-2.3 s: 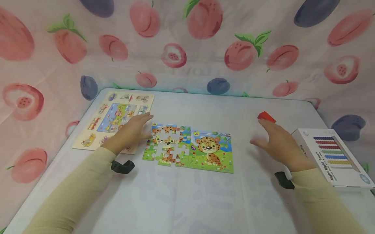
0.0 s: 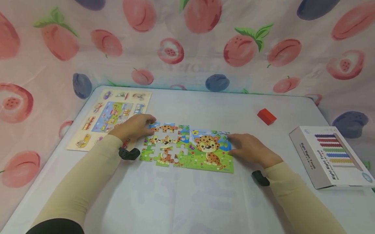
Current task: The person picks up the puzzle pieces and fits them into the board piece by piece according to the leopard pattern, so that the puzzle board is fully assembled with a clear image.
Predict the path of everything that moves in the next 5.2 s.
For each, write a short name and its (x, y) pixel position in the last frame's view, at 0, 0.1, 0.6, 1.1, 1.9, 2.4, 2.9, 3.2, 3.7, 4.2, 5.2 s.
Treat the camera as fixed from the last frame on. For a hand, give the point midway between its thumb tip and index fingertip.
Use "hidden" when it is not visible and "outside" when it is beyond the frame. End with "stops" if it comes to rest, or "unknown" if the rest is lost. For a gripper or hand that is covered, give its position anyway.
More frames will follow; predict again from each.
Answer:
blue sky corner puzzle piece with bee: (155, 127) (155, 127) (154, 125) (162, 126) (179, 135) (189, 137) (195, 137) stops
left hand: (156, 127) (156, 127) (157, 125) (165, 126) (182, 134) (192, 136) (197, 137) (198, 137) stops

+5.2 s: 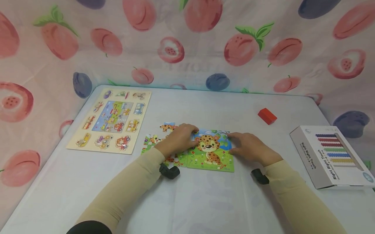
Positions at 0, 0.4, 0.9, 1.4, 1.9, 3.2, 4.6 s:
leopard forehead puzzle piece: (168, 127) (168, 127) (168, 127) (172, 127) (171, 127) (191, 130) (208, 136)
left hand: (200, 137) (195, 134) (177, 127) (170, 126) (169, 126) (188, 128) (207, 136)

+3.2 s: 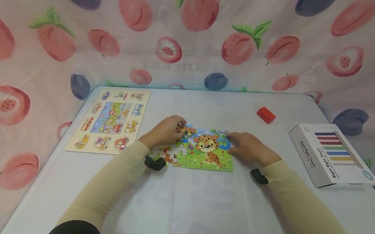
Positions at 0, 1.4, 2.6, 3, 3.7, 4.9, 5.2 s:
leopard forehead puzzle piece: (189, 130) (207, 136) stops
left hand: (186, 128) (206, 136) (209, 136) (208, 136) (208, 135) (201, 133) (195, 132)

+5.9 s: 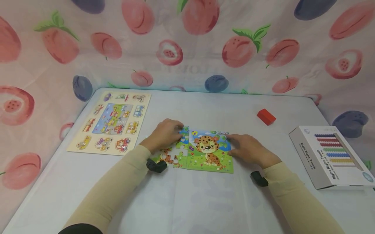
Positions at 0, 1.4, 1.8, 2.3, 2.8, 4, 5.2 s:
blue corner puzzle piece with tree: (185, 131) (184, 131) (184, 130) (184, 130) (183, 127) (208, 134) (222, 137)
left hand: (184, 131) (182, 129) (181, 130) (181, 130) (181, 127) (205, 133) (218, 137)

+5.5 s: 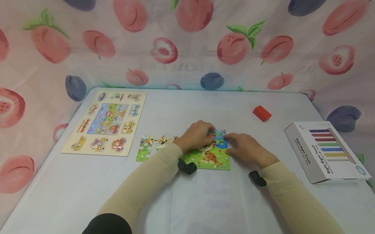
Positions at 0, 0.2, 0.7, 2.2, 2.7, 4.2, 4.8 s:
left hand: (215, 134) (215, 134) (216, 135) (205, 130) (191, 132) (177, 142) (177, 142)

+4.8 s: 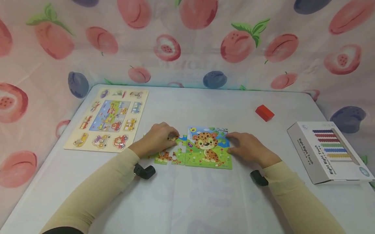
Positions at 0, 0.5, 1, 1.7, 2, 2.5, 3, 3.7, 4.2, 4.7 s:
blue and green edge puzzle piece: (182, 139) (184, 139) (194, 143) (211, 148) (214, 148) (220, 146) stops
left hand: (179, 140) (180, 138) (192, 145) (209, 151) (212, 151) (216, 150) (217, 148) (219, 147) (219, 146) (217, 140)

